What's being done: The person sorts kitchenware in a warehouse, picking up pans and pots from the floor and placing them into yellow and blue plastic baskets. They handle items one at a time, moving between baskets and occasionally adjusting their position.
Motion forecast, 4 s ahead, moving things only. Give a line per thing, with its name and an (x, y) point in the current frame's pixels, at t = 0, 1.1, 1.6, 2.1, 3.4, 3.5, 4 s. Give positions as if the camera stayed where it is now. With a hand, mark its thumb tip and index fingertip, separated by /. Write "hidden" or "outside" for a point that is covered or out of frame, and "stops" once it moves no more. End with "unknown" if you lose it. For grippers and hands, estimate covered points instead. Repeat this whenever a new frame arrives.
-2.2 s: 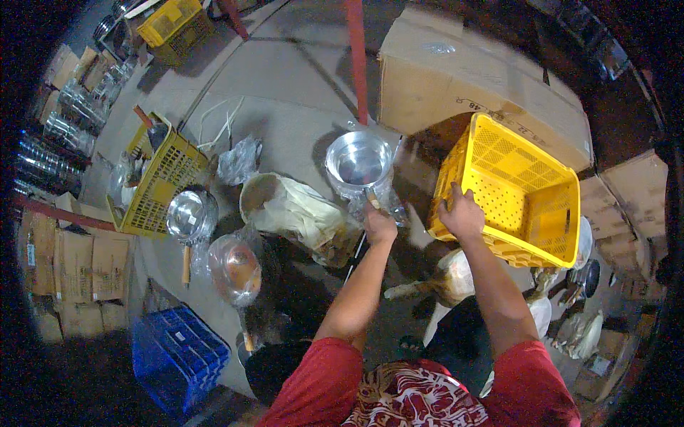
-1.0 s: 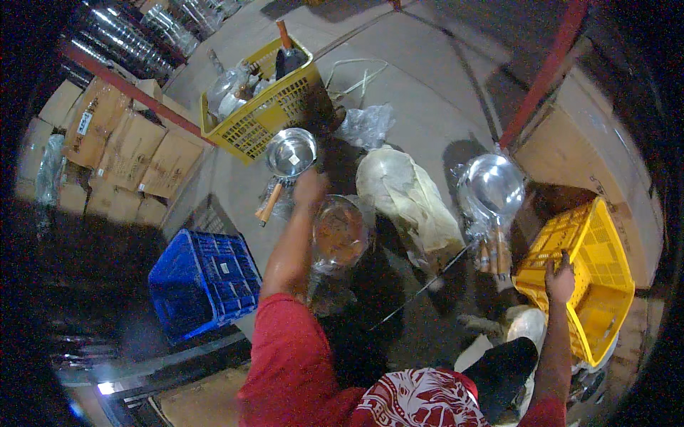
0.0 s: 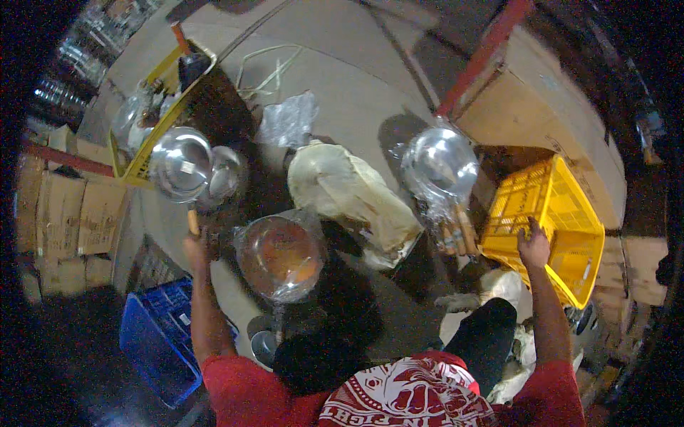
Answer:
steel saucepan with white sticker and wooden handle: (182, 164) (455, 156) stops
steel saucepan in clear plastic wrap: (222, 175) (222, 175) (222, 175) (219, 176) (173, 140) (176, 134) (428, 118)
left hand: (208, 226)/(200, 229) (474, 215)/(460, 205) (459, 201)/(443, 193) (224, 193)/(203, 197) (196, 219)/(203, 223) (196, 219)/(204, 222) (416, 202)/(413, 172)

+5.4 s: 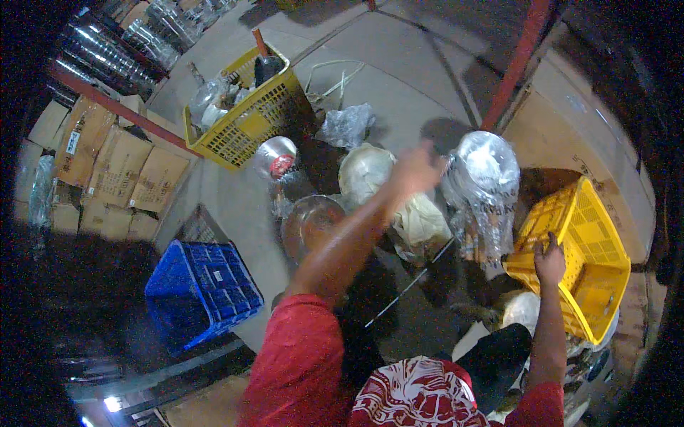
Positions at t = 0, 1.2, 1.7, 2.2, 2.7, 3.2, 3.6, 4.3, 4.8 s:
plastic-wrapped steel saucepan with red label: (278, 160) (365, 87) (494, 162) (497, 164) (490, 161) stops
left hand: (438, 166)/(426, 148) (344, 201)/(341, 192) (501, 226)/(484, 224) (518, 253)/(495, 229) (442, 290)/(429, 275) outside/(267, 423) (243, 405)/(249, 398) outside (221, 409)/(226, 399)
right hand: (540, 244)/(551, 232) (538, 247)/(549, 237) (534, 244)/(545, 234) (536, 243)/(549, 231) (541, 256)/(561, 238) (527, 405)/(529, 390) (552, 371)/(550, 345) (561, 400)/(556, 392) (546, 393)/(539, 387)

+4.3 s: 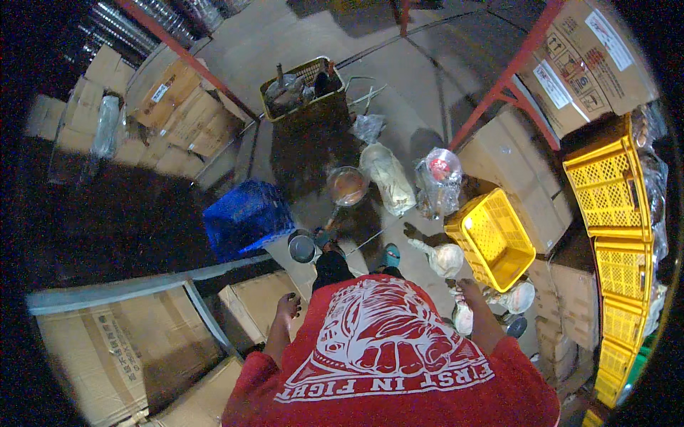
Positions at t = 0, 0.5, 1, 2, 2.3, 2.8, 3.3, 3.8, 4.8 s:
black saucepan with orange wooden handle: (325, 82) (325, 82) (325, 82) (325, 82) (324, 80) (323, 64) (335, 103) (363, 214) (439, 277)
left hand: (298, 297)/(296, 293) (283, 277)/(282, 275) (267, 192)/(266, 194) (310, 96)/(307, 95) (335, 80)/(331, 73) (316, 62)/(317, 58) (321, 122)/(338, 116) (315, 251)/(327, 263) (336, 219)/(349, 218)
right hand: (457, 281)/(457, 281) (446, 268)/(444, 269) (390, 265)/(394, 266) (345, 268)/(346, 272) (318, 252)/(319, 264) (315, 254)/(317, 257) (340, 169)/(339, 170) (333, 238)/(331, 234) (397, 261)/(395, 264)

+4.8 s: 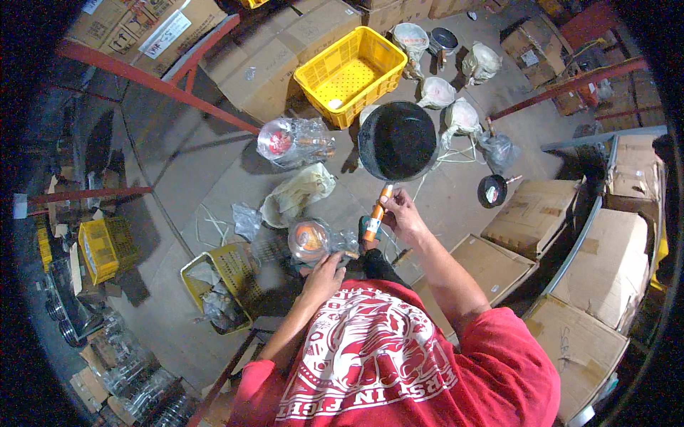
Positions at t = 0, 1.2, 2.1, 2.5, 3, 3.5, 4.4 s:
black saucepan with orange wooden handle: (398, 142) (394, 214) (309, 192) (284, 213) (284, 211) (294, 193) (301, 177)
left hand: (342, 269)/(338, 253) (323, 208)/(322, 196) (345, 265)/(341, 258) (345, 265)/(341, 255) (344, 261)/(340, 251) (336, 254)/(335, 247) (326, 248)/(327, 241)
right hand: (382, 197)/(386, 197) (392, 238)/(391, 242) (341, 205)/(341, 197) (309, 202)/(307, 195) (311, 203)/(308, 195) (319, 196)/(317, 192) (325, 199)/(326, 196)

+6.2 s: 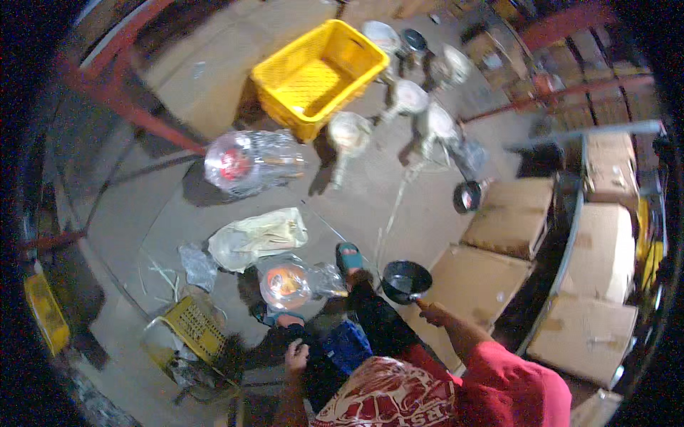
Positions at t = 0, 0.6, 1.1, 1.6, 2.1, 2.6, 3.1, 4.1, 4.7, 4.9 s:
black saucepan with orange wooden handle: (406, 282) (427, 292) (458, 249) (519, 242) (495, 197) (478, 196) stops
left hand: (307, 345)/(303, 340) (285, 349)/(281, 343) (341, 300)/(334, 285) (494, 233)/(507, 214) (472, 181)/(472, 179) (459, 189)/(458, 186) (455, 190)/(452, 183) (419, 185)/(409, 182) (449, 215)/(439, 212) (441, 224)/(432, 219)
right hand: (416, 312)/(421, 315) (430, 319)/(426, 324) (449, 304)/(449, 304) (519, 285)/(520, 280) (531, 231)/(545, 229) (526, 239)/(539, 235) stops

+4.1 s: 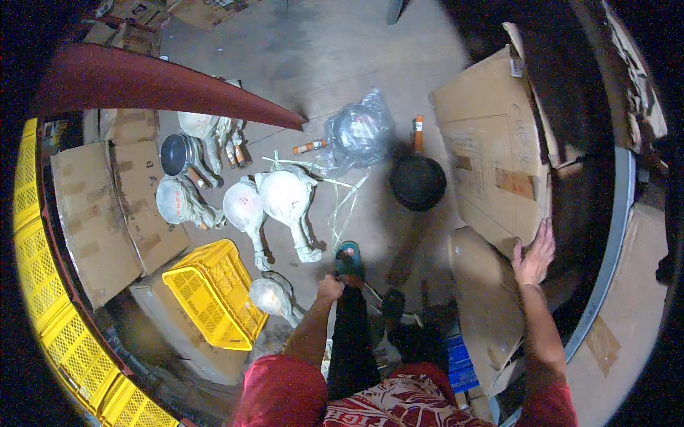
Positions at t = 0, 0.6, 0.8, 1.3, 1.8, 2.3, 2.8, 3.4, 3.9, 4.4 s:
left hand: (345, 279)/(339, 275) (396, 283)/(389, 276) (400, 289)/(391, 283) (415, 295)/(412, 290) (413, 294)/(411, 289) (366, 311)/(362, 305) (361, 375)/(355, 370) (318, 381)/(317, 376) (333, 396)/(336, 397) (404, 364)/(405, 356)
right hand: (522, 240)/(546, 220) (523, 236)/(548, 216) (526, 236)/(550, 216) (534, 236)/(558, 216) (539, 237)/(563, 218) (529, 242)/(555, 215) (472, 276)/(477, 255) (449, 271)/(450, 256) (375, 155)/(375, 147) (297, 147)/(290, 147)

